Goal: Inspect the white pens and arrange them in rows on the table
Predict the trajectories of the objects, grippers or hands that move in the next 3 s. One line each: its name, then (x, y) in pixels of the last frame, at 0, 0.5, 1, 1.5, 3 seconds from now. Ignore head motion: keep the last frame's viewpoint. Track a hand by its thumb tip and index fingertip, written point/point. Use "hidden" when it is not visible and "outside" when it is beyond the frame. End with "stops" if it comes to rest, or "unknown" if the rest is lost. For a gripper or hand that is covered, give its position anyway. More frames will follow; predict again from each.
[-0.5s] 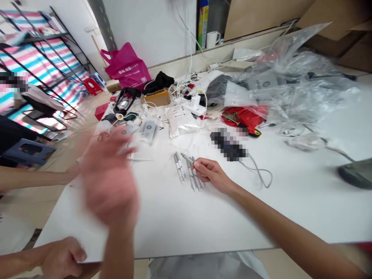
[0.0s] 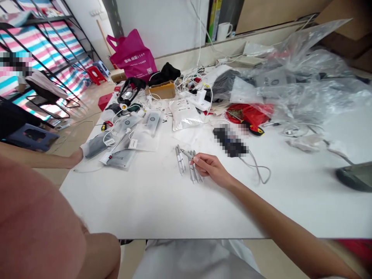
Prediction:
right hand: (196, 159)/(193, 166) (192, 161)/(191, 166) (193, 161)/(193, 163) (190, 161)/(191, 166) (189, 163)/(193, 162)

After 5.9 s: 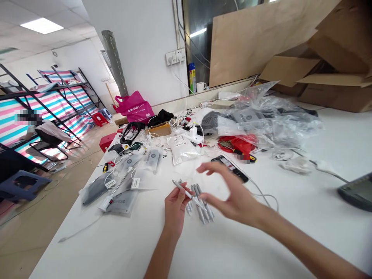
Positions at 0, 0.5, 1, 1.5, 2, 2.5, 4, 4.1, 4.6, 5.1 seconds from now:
white pen with grey grip: (188, 194) (191, 195) (195, 195) (194, 196) (193, 195) (195, 195) (238, 182) (240, 184) (229, 175) (208, 194)
white pen with grey grip: hidden hidden (191, 189) (191, 189) (191, 189) (191, 189) (191, 189) (191, 189) (191, 189) (179, 191)
left hand: (184, 188)/(186, 184) (191, 192)/(195, 194) (184, 187)/(188, 189) (183, 187)/(183, 183) (183, 186)/(186, 185) (185, 187)/(189, 188) (169, 182)/(176, 181) (169, 182)/(175, 182) (179, 185)/(177, 183) (181, 195)/(181, 189)
right hand: (199, 195)/(199, 171) (201, 200)/(201, 208) (200, 196)/(200, 208) (202, 193)/(199, 209) (199, 196)/(199, 203) (199, 195)/(202, 205) (244, 162)/(245, 178) (247, 163)/(249, 178) (243, 157)/(239, 169) (210, 221)/(202, 198)

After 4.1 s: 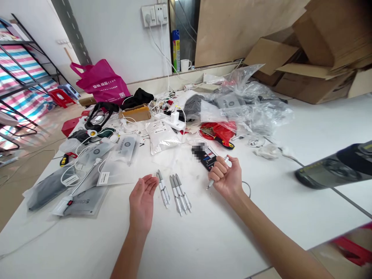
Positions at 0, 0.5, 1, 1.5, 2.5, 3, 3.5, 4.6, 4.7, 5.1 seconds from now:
white pen with grey grip: (218, 173) (208, 165) (186, 185) stops
white pen with grey grip: (163, 192) (163, 192) (149, 193) (110, 210) (174, 179) (165, 189) (169, 181) (156, 178) (156, 178) (163, 180)
left hand: (140, 178)/(150, 176) (155, 179)/(153, 177) (158, 189)/(158, 182) (152, 185)/(154, 180) (160, 184)/(166, 174) (165, 186)/(160, 184) (164, 184)/(163, 176) (147, 178)/(147, 179) (144, 178)/(145, 179) (153, 179)/(153, 179)
right hand: (227, 153)/(227, 168) (224, 147)/(219, 160) (187, 214)/(179, 191) (177, 186)/(174, 174) (180, 179)/(180, 198) (172, 195)/(181, 203) (177, 187)/(179, 198) (183, 185)/(172, 180) (183, 184)/(172, 180) (180, 186)/(171, 183)

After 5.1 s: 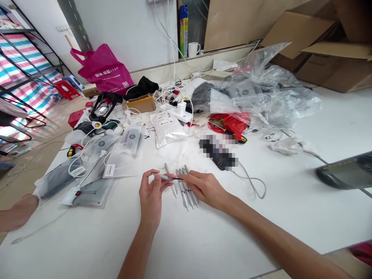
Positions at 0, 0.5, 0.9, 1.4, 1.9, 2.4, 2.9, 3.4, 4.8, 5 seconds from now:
white pen with grey grip: (173, 178) (171, 178) (174, 178) (171, 177) (179, 180) (180, 182) (178, 181) (177, 181) (172, 186) (173, 187)
left hand: (159, 173)/(159, 173) (148, 171)/(148, 172) (157, 173)/(156, 173) (153, 173)/(152, 174) (166, 177)/(164, 176) (180, 183)/(177, 179) (178, 181)/(178, 182) (178, 180)/(178, 180) (169, 182)/(178, 185) (170, 183)/(180, 187)
right hand: (188, 181)/(177, 177) (187, 181)/(183, 180) (186, 181)/(183, 181) (186, 182)/(183, 181) (183, 186)/(182, 181) (183, 188)/(183, 185) (184, 186)/(182, 189) (183, 185)/(186, 193) (177, 212)/(170, 205) (178, 212)/(170, 206)

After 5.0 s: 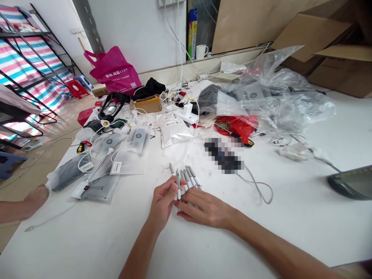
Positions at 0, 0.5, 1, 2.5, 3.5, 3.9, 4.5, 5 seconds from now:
white pen with grey grip: (178, 187) (178, 187) (200, 166) (200, 184) hidden hidden hidden hidden
white pen with grey grip: (174, 174) (174, 174) (173, 182) (153, 170) (203, 173) (184, 188) (186, 182) (185, 184)
left hand: (176, 182)/(185, 187) (177, 181)/(185, 186) (176, 179)/(173, 170) (161, 173)/(160, 171) (179, 179)/(179, 176) (180, 183)/(184, 182) (180, 180)/(176, 171) (181, 182)/(181, 176)
right hand: (182, 212)/(175, 205) (182, 217)/(176, 206) (201, 175)/(194, 162) (197, 180)/(191, 167) (201, 172)/(193, 180) (186, 188)/(188, 203) (186, 186)/(190, 197) (186, 188)/(188, 192)

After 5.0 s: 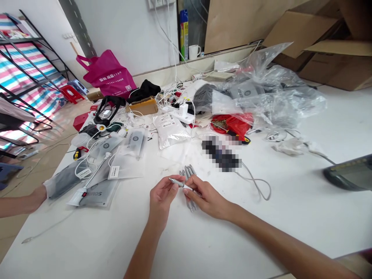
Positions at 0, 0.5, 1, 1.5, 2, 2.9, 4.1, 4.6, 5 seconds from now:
white pen with grey grip: (183, 185) (183, 184) (180, 183) (177, 180) (176, 179) (170, 176) (155, 173) (158, 173) (172, 178)
left hand: (179, 183)/(179, 177) (179, 181)/(174, 184) (177, 180)/(173, 184) (166, 175)/(164, 178) (167, 175)/(165, 177) (154, 173)/(153, 175) (146, 171)/(150, 171) (149, 172)/(153, 171) (168, 178)/(171, 176)
right hand: (185, 189)/(187, 193) (188, 187)/(187, 186) (187, 188)/(183, 186) (190, 184)/(182, 182) (191, 183)/(180, 178) (191, 179)/(187, 180) (173, 178)/(173, 174) (173, 178)/(172, 174) (177, 181)/(179, 178)

